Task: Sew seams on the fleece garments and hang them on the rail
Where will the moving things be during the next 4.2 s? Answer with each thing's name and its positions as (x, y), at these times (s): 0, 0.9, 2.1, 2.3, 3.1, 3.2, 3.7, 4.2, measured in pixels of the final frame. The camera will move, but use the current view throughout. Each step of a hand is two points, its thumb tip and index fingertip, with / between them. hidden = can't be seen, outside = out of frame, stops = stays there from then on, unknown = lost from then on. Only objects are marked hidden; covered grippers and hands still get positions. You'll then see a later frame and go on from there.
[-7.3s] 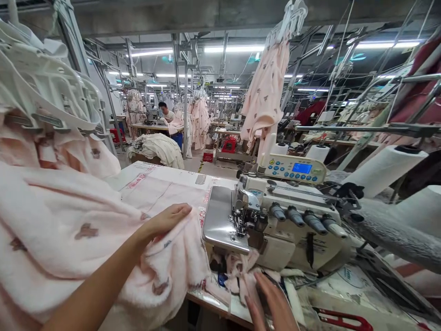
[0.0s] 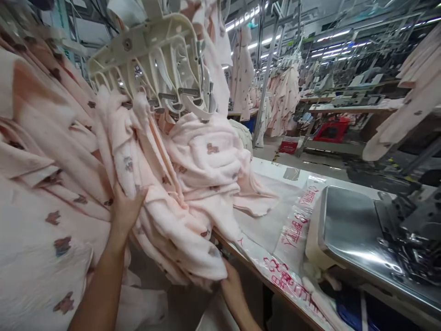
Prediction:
pink fleece garment with bear print: (162, 211) (229, 215) (270, 197) (270, 196) (276, 208) (279, 210) (287, 213) (289, 210)
right hand: (212, 268)/(206, 259) outside outside outside outside outside outside outside

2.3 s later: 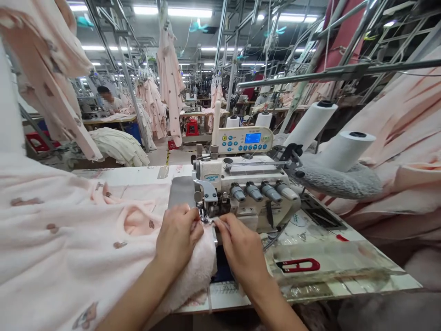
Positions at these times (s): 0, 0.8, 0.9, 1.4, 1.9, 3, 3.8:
pink fleece garment with bear print: (86, 244) (88, 261) (93, 261) (106, 256) (106, 252) (86, 265) (101, 257)
left hand: (197, 219)/(198, 225) (198, 230)/(203, 224) (205, 243)/(211, 227) (212, 254)/(216, 227) (210, 253)/(216, 229) (210, 289)/(221, 288) (190, 192)/(192, 191)
right hand: (221, 220)/(218, 227) (219, 250)/(221, 271) (218, 251)/(219, 270) (217, 248)/(218, 266) (217, 242)/(215, 258) (232, 285)/(220, 272) (222, 245)/(214, 240)

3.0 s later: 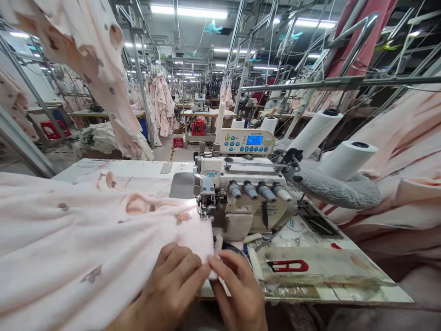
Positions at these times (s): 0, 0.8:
pink fleece garment with bear print: (93, 239) (105, 236)
left hand: (200, 273)/(210, 273) (190, 188)/(192, 187)
right hand: (221, 274)/(211, 261) (215, 237)/(208, 232)

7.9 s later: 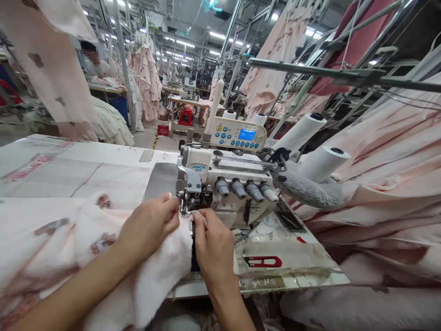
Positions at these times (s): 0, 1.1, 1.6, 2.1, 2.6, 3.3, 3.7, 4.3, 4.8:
pink fleece garment with bear print: (83, 248) (46, 253) (74, 237) (74, 236) (35, 254) (61, 240) (22, 271) (8, 280) (10, 288)
left hand: (173, 212)/(173, 219) (173, 212)/(173, 217) (174, 207)/(172, 215) (174, 203)/(173, 210) (168, 209)/(173, 209) (173, 231)/(183, 227) (163, 283)/(189, 263) (158, 282)/(176, 274) (166, 299)/(183, 287)
right hand: (200, 212)/(194, 220) (188, 246)/(191, 243) (195, 243)/(186, 220) (196, 236)/(187, 217) (193, 240)/(184, 218) (189, 252)/(193, 226) (184, 283)/(193, 243) (170, 270)/(169, 267) (187, 290)/(178, 312)

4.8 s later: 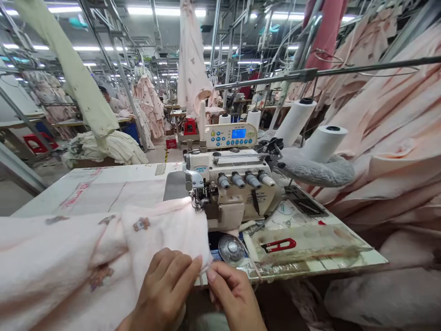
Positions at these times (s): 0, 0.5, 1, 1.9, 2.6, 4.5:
pink fleece garment with bear print: (93, 262) (92, 256) (113, 243) (105, 238) (63, 275) (28, 291)
left hand: (191, 271)/(202, 261) (187, 213)/(188, 213) (184, 199)/(184, 197) (181, 173)/(180, 171) (181, 259)/(182, 261) outside
right hand: (207, 267)/(203, 285) (210, 261)/(197, 261) (210, 251)/(201, 248) (208, 227)/(203, 223) (201, 232)/(200, 248) unknown

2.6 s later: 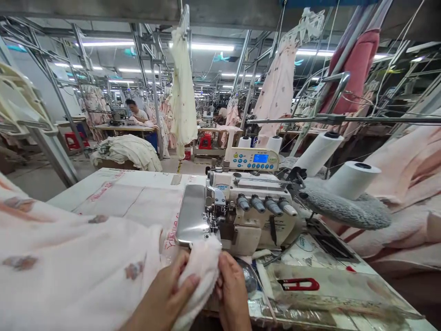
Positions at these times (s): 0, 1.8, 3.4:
pink fleece garment with bear print: (90, 262) (61, 270) hidden
pink fleece garment with bear print: hidden outside (99, 260)
left hand: (198, 271)/(197, 274) outside (155, 167)/(157, 157)

